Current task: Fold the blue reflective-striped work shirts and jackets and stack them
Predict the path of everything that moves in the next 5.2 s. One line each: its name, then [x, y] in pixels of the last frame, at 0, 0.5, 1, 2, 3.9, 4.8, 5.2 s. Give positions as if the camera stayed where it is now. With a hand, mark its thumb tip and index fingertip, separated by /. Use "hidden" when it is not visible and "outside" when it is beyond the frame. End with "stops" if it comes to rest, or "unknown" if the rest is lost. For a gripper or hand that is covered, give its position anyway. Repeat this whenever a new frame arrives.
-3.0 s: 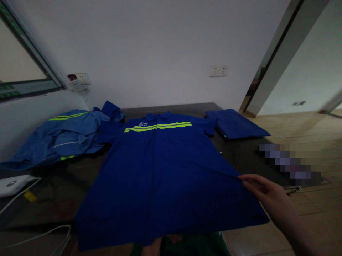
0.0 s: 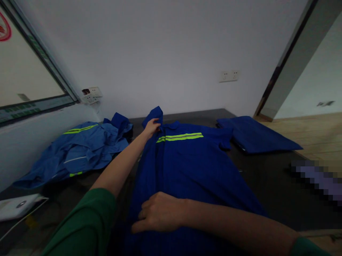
dark blue short-sleeved work shirt with reflective stripes: [184, 176] [187, 178] [190, 184] [186, 188] [184, 178] [185, 178] [185, 175]
left hand: [160, 125]/[160, 119] [168, 137]/[169, 136] [162, 155]/[159, 153] outside [165, 241]/[161, 222] [170, 156]/[168, 147] [161, 143]/[164, 137]
right hand: [143, 226]/[133, 230] [127, 238]/[132, 226] [145, 249]/outside outside [174, 142]/[173, 134] [175, 143]/[175, 135] [177, 144]/[175, 135]

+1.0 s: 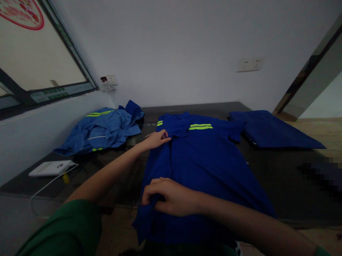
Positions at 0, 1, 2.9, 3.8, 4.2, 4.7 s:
dark blue short-sleeved work shirt with reflective stripes: [195, 165] [191, 168] [189, 163] [190, 164] [191, 161] [189, 153]
left hand: [171, 139]/[168, 138] [142, 238]/[131, 233] [169, 208]/[166, 194] [178, 142]/[177, 135] [170, 130]/[174, 125] [166, 115]/[165, 118]
right hand: [153, 205]/[146, 210] [141, 207]/[139, 216] [182, 131]/[182, 123] [184, 132]/[184, 125] [185, 133]/[184, 125] [187, 128]/[187, 122]

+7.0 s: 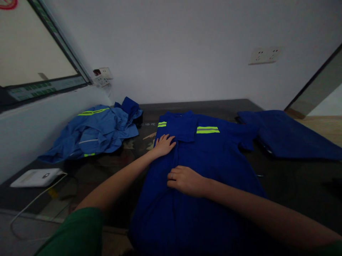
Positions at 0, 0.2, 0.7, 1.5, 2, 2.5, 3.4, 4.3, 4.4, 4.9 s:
dark blue short-sleeved work shirt with reflective stripes: [193, 169] [194, 174] [199, 176] [200, 185] [199, 179] [200, 179] [199, 180] [199, 181] stops
right hand: [171, 186]/[170, 187] [169, 198]/[170, 199] [168, 224]/[165, 224] outside/[168, 255] outside outside outside outside outside outside/[165, 226]

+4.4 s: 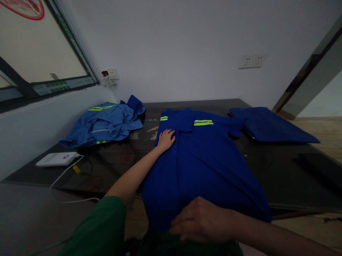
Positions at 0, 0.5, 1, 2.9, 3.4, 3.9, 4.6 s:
dark blue short-sleeved work shirt with reflective stripes: [195, 156] [195, 156] [195, 156] [190, 152] [195, 153] [179, 153] [180, 151]
left hand: [174, 137]/[175, 132] [183, 145]/[183, 137] [182, 132]/[182, 125] [245, 130]/[239, 118] [221, 108]/[222, 109] [171, 114]/[171, 114] [168, 115]/[168, 118]
right hand: [182, 236]/[172, 229] [178, 205]/[168, 186] [194, 180]/[185, 173] unknown

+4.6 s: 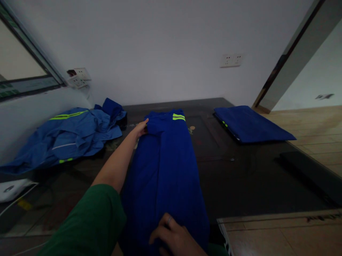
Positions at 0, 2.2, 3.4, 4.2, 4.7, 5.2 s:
dark blue short-sleeved work shirt with reflective stripes: [163, 164] [160, 162] [163, 153] [163, 151] [165, 147] [166, 148]
left hand: [149, 120]/[150, 123] [144, 119]/[138, 117] [162, 121]/[163, 117] [169, 123]/[173, 120] [187, 134]/[189, 128] [187, 134]/[190, 129]
right hand: [168, 254]/[146, 243] [176, 152]/[172, 154] [175, 114]/[176, 110] [182, 111]/[180, 110] [179, 109]/[179, 111] [181, 108]/[179, 109]

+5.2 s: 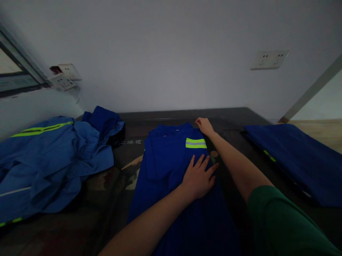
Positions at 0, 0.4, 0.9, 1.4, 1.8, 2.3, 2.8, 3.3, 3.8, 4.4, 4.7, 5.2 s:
left hand: [216, 176]/[218, 163] [215, 176]/[221, 170] [183, 150]/[181, 141] unknown
right hand: [197, 122]/[195, 123] [187, 138]/[190, 131] [186, 140]/[183, 136] [167, 145]/[163, 138] [147, 161]/[147, 151] [147, 161]/[146, 151] [147, 161]/[147, 151] [147, 161]/[147, 151] [147, 159]/[145, 155] [148, 161]/[146, 157] stops

